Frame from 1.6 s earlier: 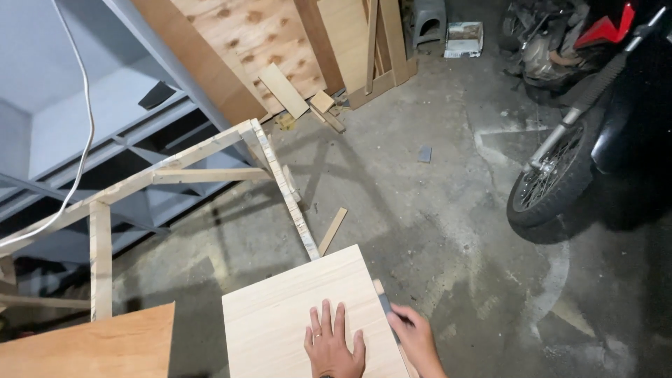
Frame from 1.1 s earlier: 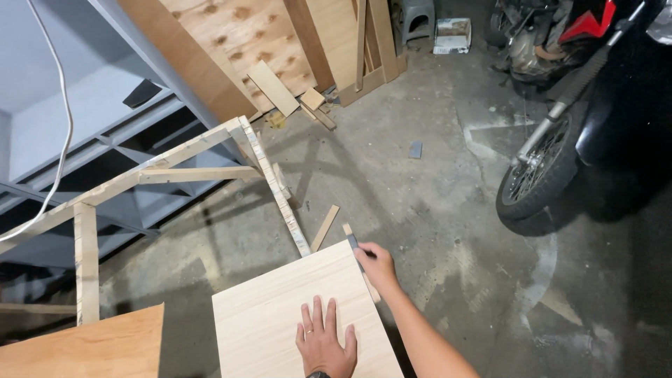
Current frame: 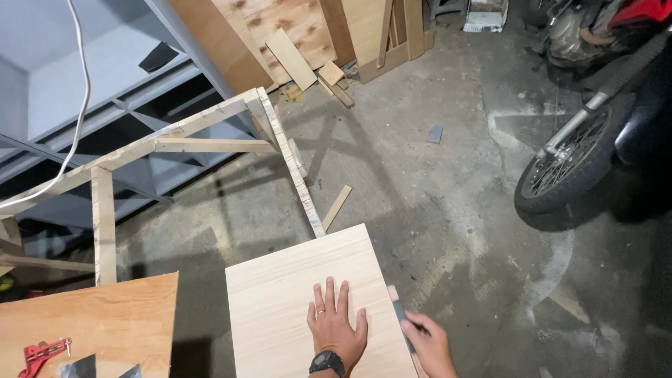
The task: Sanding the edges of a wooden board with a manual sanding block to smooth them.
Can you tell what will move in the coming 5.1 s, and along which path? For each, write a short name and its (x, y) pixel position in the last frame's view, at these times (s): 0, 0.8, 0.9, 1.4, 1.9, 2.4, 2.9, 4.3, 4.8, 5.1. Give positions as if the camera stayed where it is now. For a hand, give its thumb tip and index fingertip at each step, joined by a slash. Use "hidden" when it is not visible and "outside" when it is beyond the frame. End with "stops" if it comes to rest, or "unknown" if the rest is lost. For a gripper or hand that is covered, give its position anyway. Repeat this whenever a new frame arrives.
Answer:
wooden sanding block with gray sandpaper: (405, 329) (399, 316) (383, 269) (408, 342) (377, 250) (379, 252) (420, 366) (398, 305) (373, 240) (401, 316)
right hand: (404, 324)/(406, 313) (397, 308)/(396, 298) (380, 263)/(381, 254) (406, 332)/(407, 321) (373, 240)/(374, 233) (374, 243)/(376, 235) (417, 356)/(418, 344) (392, 292)/(396, 286) (368, 230)/(371, 225) (397, 308)/(397, 296)

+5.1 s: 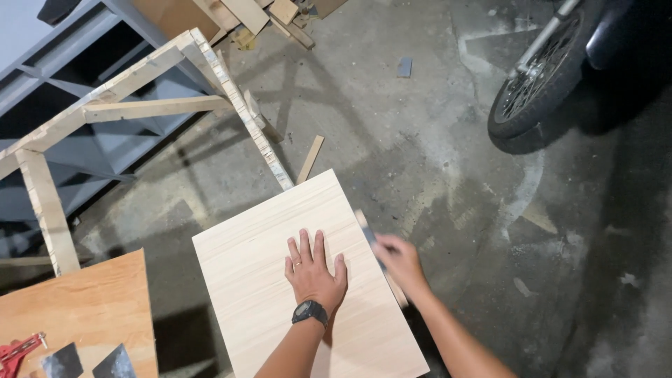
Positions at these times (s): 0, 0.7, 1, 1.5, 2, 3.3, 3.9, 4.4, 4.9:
wooden sanding block with gray sandpaper: (380, 255) (365, 228) (383, 267) (343, 182) (343, 181) (373, 245) (421, 317) (416, 328) (410, 325)
right hand: (375, 248)/(375, 236) (360, 221)/(360, 211) (378, 258)/(378, 247) (337, 171)/(337, 167) (337, 172)/(338, 167) (369, 235)/(367, 222) (415, 309)/(417, 292) (412, 321)/(412, 302) (404, 316)/(402, 300)

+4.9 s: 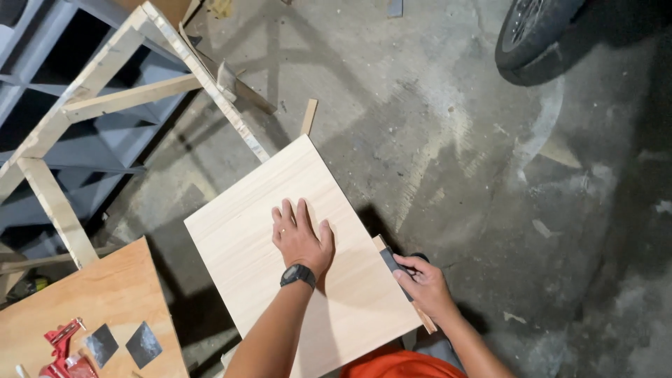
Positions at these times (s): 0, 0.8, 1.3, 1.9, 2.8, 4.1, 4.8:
wooden sanding block with gray sandpaper: (402, 281) (363, 214) (356, 199) (401, 268) (349, 197) (320, 139) (323, 144)
right hand: (396, 274)/(393, 258) (354, 206)/(357, 193) (347, 192)/(351, 181) (394, 261)/(396, 243) (340, 190)/(344, 177) (309, 129)/(314, 121) (314, 136)/(317, 127)

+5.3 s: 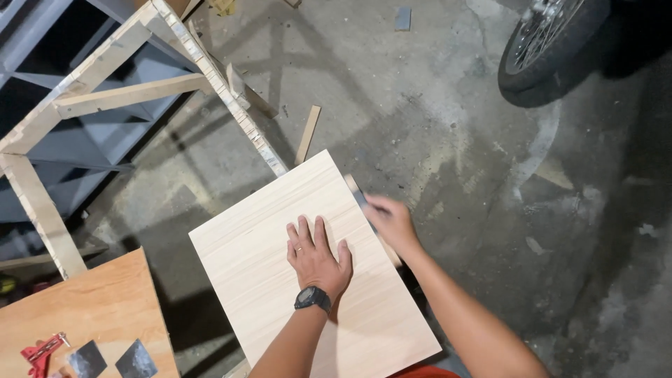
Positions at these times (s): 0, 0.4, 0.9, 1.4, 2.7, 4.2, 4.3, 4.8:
wooden sanding block with gray sandpaper: (371, 217) (369, 214) (360, 200) (409, 286) (451, 347) (430, 303) (444, 327) (434, 307)
right hand: (363, 208)/(365, 197) (360, 205)/(362, 196) (353, 189)/(354, 181) (402, 275)/(403, 263) (440, 333)/(441, 317) (423, 291)/(423, 279) (435, 314)/(434, 298) (426, 295)/(426, 280)

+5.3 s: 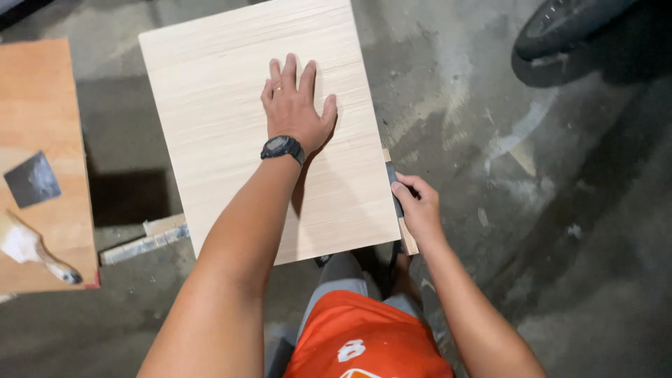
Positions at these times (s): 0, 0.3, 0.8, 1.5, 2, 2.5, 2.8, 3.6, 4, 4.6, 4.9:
wooden sanding block with gray sandpaper: (398, 201) (408, 238) (411, 245) (406, 231) (407, 228) (404, 233) (389, 178) (399, 241) (393, 207) (403, 226) (383, 133)
left hand: (331, 98)/(313, 65) (330, 91)/(315, 62) (327, 87)/(315, 57) (324, 92)/(310, 63) (324, 90)/(310, 63) stops
right hand: (396, 185)/(394, 176) (407, 223)/(406, 212) (411, 230)/(409, 218) (404, 216)/(402, 206) (406, 214)/(405, 204) (405, 220)/(403, 208) (389, 163)/(388, 154) (399, 223)/(398, 210) (390, 188)/(389, 177) (403, 212)/(401, 203) (384, 119)/(384, 112)

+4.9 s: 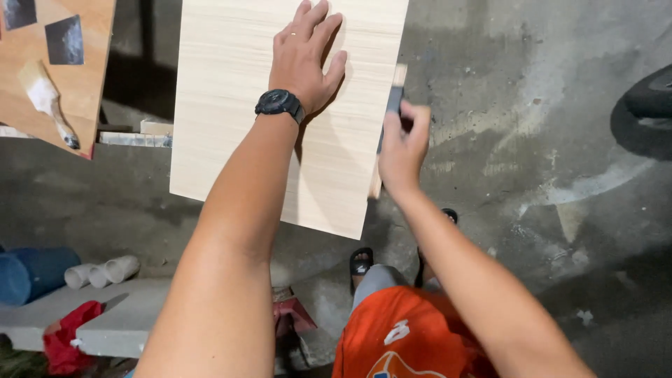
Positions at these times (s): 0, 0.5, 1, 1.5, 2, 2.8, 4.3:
wooden sanding block with gray sandpaper: (386, 130) (387, 117) (390, 99) (396, 76) (395, 70) (380, 143) (390, 99)
right hand: (392, 115)/(397, 109) (392, 100)/(396, 95) (395, 79)/(400, 75) (402, 52)/(409, 49) (401, 41)/(415, 37) (387, 122)/(397, 112) (396, 74)/(405, 68)

